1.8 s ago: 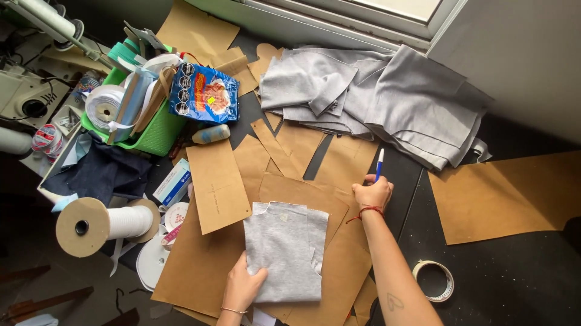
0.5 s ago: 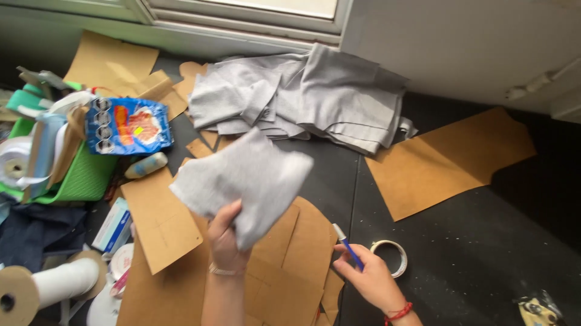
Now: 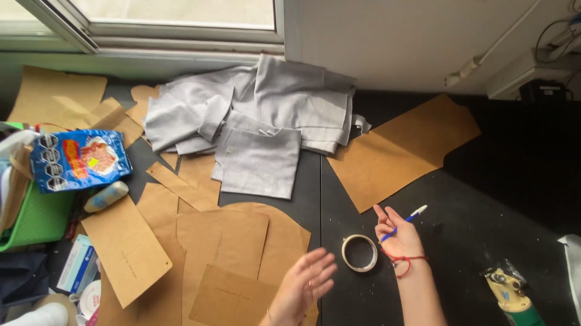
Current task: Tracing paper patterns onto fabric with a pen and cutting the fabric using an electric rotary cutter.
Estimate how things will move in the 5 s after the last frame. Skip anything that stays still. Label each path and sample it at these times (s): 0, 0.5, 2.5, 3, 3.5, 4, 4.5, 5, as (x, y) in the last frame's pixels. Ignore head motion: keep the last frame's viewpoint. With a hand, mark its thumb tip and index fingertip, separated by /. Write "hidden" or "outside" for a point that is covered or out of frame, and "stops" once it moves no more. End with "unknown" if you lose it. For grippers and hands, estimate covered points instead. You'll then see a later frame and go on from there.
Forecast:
blue pen with white cap: (402, 224) (415, 203) outside outside (291, 247) (288, 252) stops
long brown paper pattern: (404, 152) (416, 166) hidden hidden hidden hidden hidden hidden
green electric rotary cutter: (514, 299) (514, 299) (514, 299) (512, 301) (399, 306) (385, 312) stops
large gray fabric sheet: (574, 272) (574, 272) (574, 272) (574, 272) (574, 272) (574, 272) (571, 281) (479, 232)
left hand: (321, 264)/(324, 252) (321, 296)/(323, 284) outside unknown
right hand: (388, 216)/(389, 211) (406, 212)/(411, 213) outside outside outside/(442, 317) outside outside outside

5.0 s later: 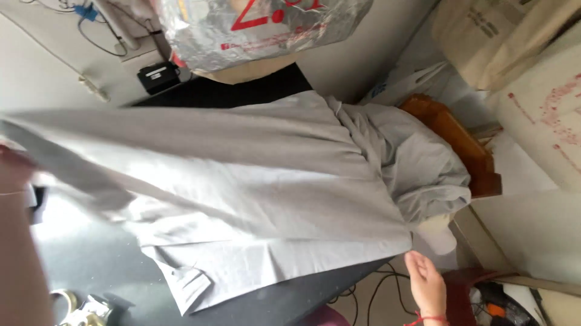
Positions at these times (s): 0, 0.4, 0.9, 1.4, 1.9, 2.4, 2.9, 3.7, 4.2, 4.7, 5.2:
large gray fabric sheet: (263, 190) (269, 190) (222, 57) (264, 182) (255, 182) (240, 203) (250, 197) (149, 204) stops
left hand: (47, 162)/(26, 151) (194, 254)/(157, 255) outside (111, 282)/(104, 281) (185, 314)/outside outside outside outside outside outside outside
right hand: (410, 257)/(410, 257) (409, 207)/(410, 217) unknown

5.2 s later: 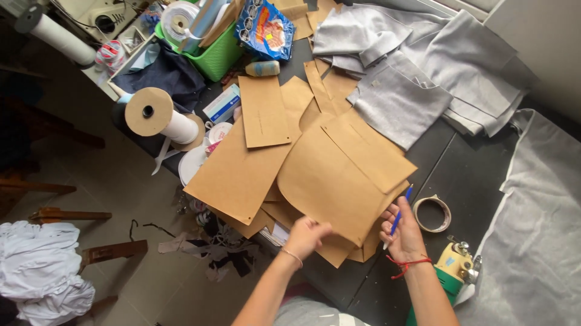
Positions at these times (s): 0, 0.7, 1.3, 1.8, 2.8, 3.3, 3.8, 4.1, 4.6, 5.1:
blue pen with white cap: (399, 216) (440, 217) (428, 226) (425, 226) (379, 225) (392, 231) (403, 236) (410, 239) (399, 240) (404, 251)
brown paper bodice pattern: (245, 168) (245, 168) (227, 149) (227, 156) (232, 156) (232, 156) (232, 156) (232, 156) (231, 158) (326, 148)
small rectangular brown paper pattern: (370, 149) (394, 166) (390, 172) (397, 165) hidden hidden hidden hidden hidden hidden
stack of rounded brown paper patterns: (336, 186) (369, 212) (364, 226) (358, 220) (310, 195) (328, 202) (347, 207) (351, 209) (345, 203) (331, 199)
left hand: (331, 228)/(324, 230) (273, 212)/(276, 208) (236, 166)/(233, 174) (264, 186)/(259, 197) (306, 240)/(307, 253) (312, 252)/(318, 271) (325, 256)/(319, 280) (272, 218)/(266, 209) (255, 209)/(243, 195) (324, 232)/(322, 213)
right hand: (401, 197)/(385, 204) (420, 222)/(423, 218) (415, 233)/(413, 224) (412, 230)/(412, 221) (370, 226)/(370, 241) (389, 219)/(380, 224) (388, 230)/(392, 231) (397, 234)/(400, 232) (383, 233)/(388, 230) (376, 270)/(393, 240)

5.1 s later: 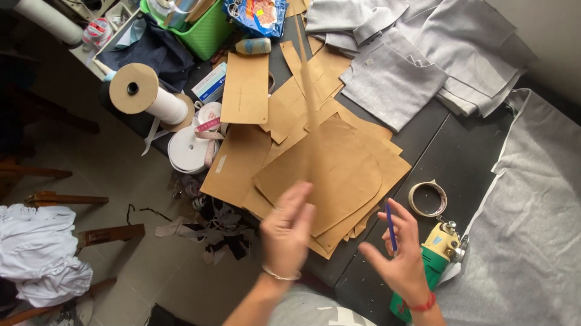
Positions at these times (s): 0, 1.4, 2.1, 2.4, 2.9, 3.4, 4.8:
blue pen with white cap: (391, 228) outside outside outside outside outside (443, 291)
green electric rotary cutter: (433, 263) (447, 280) (419, 256) stops
brown paper bodice pattern: (310, 118) outside outside outside outside outside outside
left hand: (310, 206)/(308, 187) (451, 307)/(436, 278) (453, 325)/(453, 319) outside/(451, 317) outside outside outside
right hand: (362, 246)/(380, 216) outside outside outside outside outside (450, 314)/(450, 311)

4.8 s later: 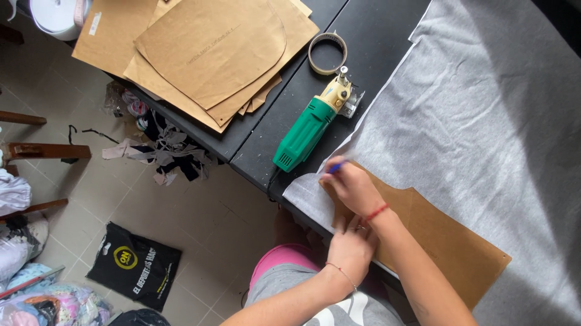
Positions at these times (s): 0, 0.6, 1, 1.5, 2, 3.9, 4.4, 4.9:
blue pen with white cap: (337, 168) (378, 153) (379, 178) (445, 203) (468, 241) (519, 319) stops
green electric rotary cutter: (313, 125) (313, 125) (313, 125) (313, 125) (313, 125) (313, 125) (313, 125) (329, 167)
brown paper bodice pattern: (418, 235) (421, 232) (416, 240) (408, 237) (402, 236) (494, 221) (514, 189) (514, 189)
left hand: (363, 250)/(376, 225) (353, 229)/(355, 192) (353, 233)/(358, 183) (355, 234)/(359, 184) (406, 250)/(424, 232) unknown
right hand: (325, 176)/(327, 174) (358, 155)/(355, 155) (367, 169)/(362, 165) (434, 194)/(429, 196) (465, 229)/(460, 226) (560, 289)/(556, 291) (317, 139)/(346, 134) (319, 170)/(345, 155)

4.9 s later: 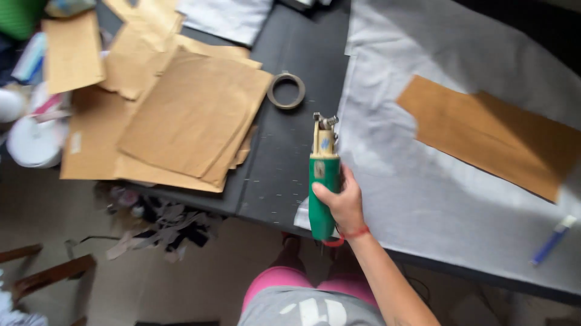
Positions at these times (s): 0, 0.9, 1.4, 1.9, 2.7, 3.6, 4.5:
green electric rotary cutter: (324, 179) outside (549, 318) (550, 265) (573, 211) (493, 182) (441, 154)
right hand: (316, 186)/(333, 164) outside (542, 321)/(548, 315) (535, 257)/(544, 248) outside/(564, 204) (511, 206)/(490, 178) (464, 168)/(429, 144)

